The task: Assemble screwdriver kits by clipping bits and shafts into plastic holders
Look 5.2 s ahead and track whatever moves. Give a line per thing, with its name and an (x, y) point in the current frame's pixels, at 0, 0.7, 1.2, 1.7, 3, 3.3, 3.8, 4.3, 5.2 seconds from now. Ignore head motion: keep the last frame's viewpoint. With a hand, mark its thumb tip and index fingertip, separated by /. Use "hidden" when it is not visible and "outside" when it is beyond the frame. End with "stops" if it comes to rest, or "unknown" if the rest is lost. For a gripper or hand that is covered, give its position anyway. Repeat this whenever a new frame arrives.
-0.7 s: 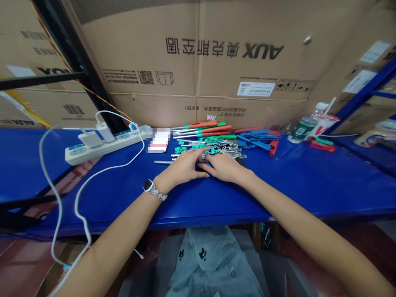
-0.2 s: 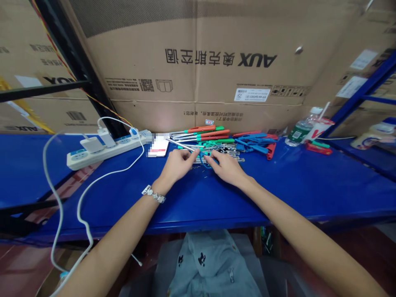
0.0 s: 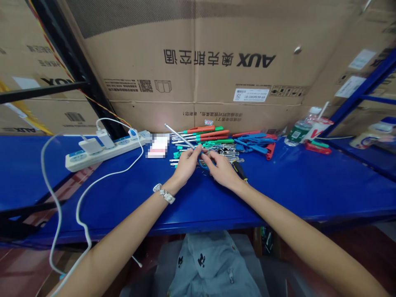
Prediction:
metal shaft with green collar: (181, 138) (204, 130) (200, 141) (203, 141) (210, 150) (209, 150) (220, 145) (218, 145) (232, 138)
left hand: (204, 143)/(206, 156) (199, 147)/(195, 156) (189, 155)/(186, 161) (191, 156)/(189, 160) (197, 161)/(193, 165) (196, 161)/(193, 165) (197, 163)/(197, 152) (198, 163)/(201, 149) (192, 163)/(191, 168)
right hand: (202, 156)/(208, 165) (212, 155)/(213, 160) (196, 157)/(197, 155) (197, 156)/(198, 154) (221, 136)/(230, 142) (219, 136)/(230, 144) (201, 146)/(207, 151) (191, 154)/(199, 159) (208, 141)/(216, 150)

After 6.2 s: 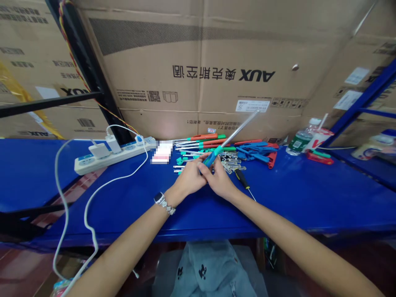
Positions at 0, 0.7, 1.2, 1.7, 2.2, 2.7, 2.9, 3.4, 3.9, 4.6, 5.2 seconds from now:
metal shaft with green collar: (237, 132) (179, 185) (152, 187) (164, 187) (176, 188) (176, 188) (176, 188) (165, 187) (153, 185) (153, 177) (147, 182)
blue plastic handle: (210, 160) (207, 191) (203, 191) (217, 189) (212, 190) (212, 190) (212, 190) (214, 190) (213, 188) (207, 182) (205, 180)
black and yellow screwdriver: (243, 179) (243, 179) (241, 176) (240, 174) (228, 160) (210, 154) (210, 151) (216, 151) (222, 148) (228, 145) (230, 145)
left hand: (208, 172)/(215, 161) (181, 156)/(182, 173) (204, 164)/(194, 178) (224, 192)/(213, 185) (217, 159)/(213, 166) (214, 163)/(208, 166) (213, 163)/(208, 166) (207, 195)/(198, 181) (208, 195)/(208, 186) (202, 188)/(204, 178) (202, 186)/(201, 178)
right hand: (198, 163)/(201, 163) (199, 205)/(201, 188) (206, 178)/(201, 174) (233, 173)/(235, 164) (221, 158)/(220, 154) (207, 140)/(212, 139) (200, 147)/(205, 154) (204, 153)/(208, 157) (209, 148)/(210, 151) (216, 143)/(215, 147) (219, 142)/(219, 150)

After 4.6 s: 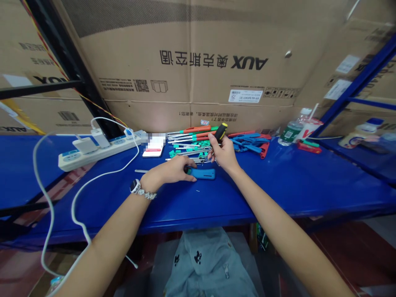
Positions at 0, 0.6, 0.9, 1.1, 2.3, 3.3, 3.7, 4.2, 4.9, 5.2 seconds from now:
metal shaft with green collar: (144, 171) (138, 176) (137, 177) (145, 176) (143, 176) stops
black and yellow screwdriver: (219, 135) (221, 134) (220, 134) (220, 135) (213, 139) (214, 139) (213, 140) (212, 140) (207, 144) (208, 144)
left hand: (195, 179)/(197, 170) (195, 177)/(194, 170) (199, 177)/(196, 167) (203, 176)/(203, 168) (205, 170)/(202, 167) (202, 174)/(203, 168) stops
right hand: (207, 134)/(207, 139) (211, 132)/(212, 141) (210, 134)/(210, 141) (211, 134)/(211, 142) (202, 140)/(205, 147) (202, 141)/(206, 147) (201, 141)/(205, 147) (202, 141)/(203, 145) (195, 149)/(202, 149) (194, 148)/(205, 149)

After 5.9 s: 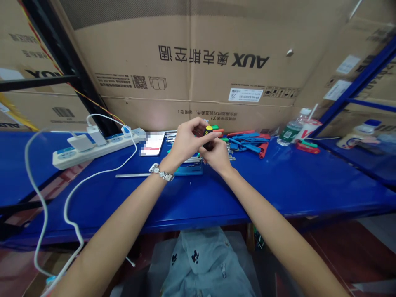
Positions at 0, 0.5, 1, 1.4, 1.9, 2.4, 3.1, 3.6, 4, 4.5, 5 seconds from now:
left hand: (222, 134)/(210, 133) (212, 131)/(209, 126) (210, 127)/(214, 131) (209, 127)/(211, 133) (212, 125)/(211, 132) (213, 127)/(213, 132) (206, 129)/(208, 131) (191, 151)/(192, 144) (200, 177)/(200, 170) stops
right hand: (195, 146)/(203, 150) (195, 149)/(207, 148) (196, 149)/(202, 151) (196, 145)/(198, 146) (193, 149)/(201, 147) (193, 150)/(201, 149) (198, 148)/(199, 152) (193, 153)/(196, 146) (196, 150)/(194, 148) (193, 149)/(198, 145) (192, 151)/(199, 147)

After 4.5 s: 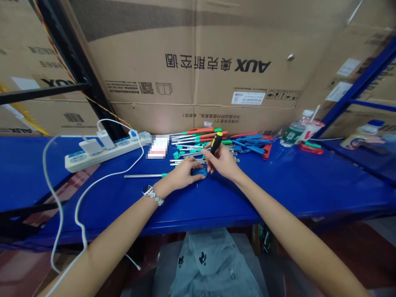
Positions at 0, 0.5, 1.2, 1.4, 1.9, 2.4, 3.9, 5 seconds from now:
metal shaft with green collar: (147, 176) (146, 176) (147, 176) (147, 176) (147, 176) (148, 175) (188, 139) (187, 142)
blue plastic handle: (199, 172) (198, 172) (199, 172) (199, 172) (199, 172) (200, 172) (215, 138) (216, 140)
black and yellow screwdriver: (216, 144) (212, 145) (210, 144) (214, 144) (207, 144) (220, 138) (218, 170) (220, 167)
left hand: (205, 177)/(205, 171) (206, 177)/(206, 172) (206, 178)/(207, 171) (206, 177)/(206, 171) (206, 177)/(206, 171) (206, 177)/(206, 169) (186, 139)/(190, 140) (202, 169)/(195, 173)
right hand: (200, 151)/(204, 148) (199, 153)/(205, 149) (204, 156)/(205, 157) (201, 155)/(209, 152) (201, 153)/(206, 158) (213, 146)/(221, 152) (219, 143)/(218, 138) (213, 167)/(219, 166)

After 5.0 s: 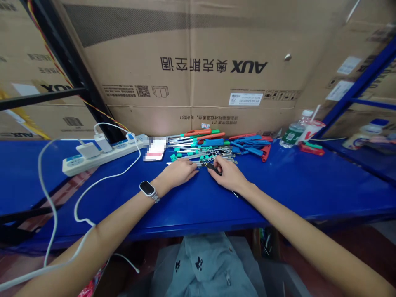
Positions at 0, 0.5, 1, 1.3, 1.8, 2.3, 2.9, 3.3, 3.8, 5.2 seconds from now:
blue plastic handle shell: hidden hidden (254, 142) (253, 143) (229, 156) (194, 173) (197, 165) (195, 174) (196, 177) (199, 182)
left hand: (199, 171)/(192, 176) (216, 155)/(211, 160) (250, 145)/(246, 139) (246, 142)/(247, 142) (229, 161)/(220, 158) (191, 182)/(187, 165) (187, 171)/(179, 176) (184, 182)/(173, 171) (195, 187)/(189, 177) (194, 187)/(190, 180)
right hand: (209, 170)/(215, 169) (235, 160)/(233, 159) (264, 147)/(258, 140) (259, 145)/(257, 142) (235, 161)/(233, 156) (199, 176)/(196, 171) (204, 167)/(202, 162) (202, 179)/(200, 170) (199, 182)/(197, 169) (209, 156)/(210, 150)

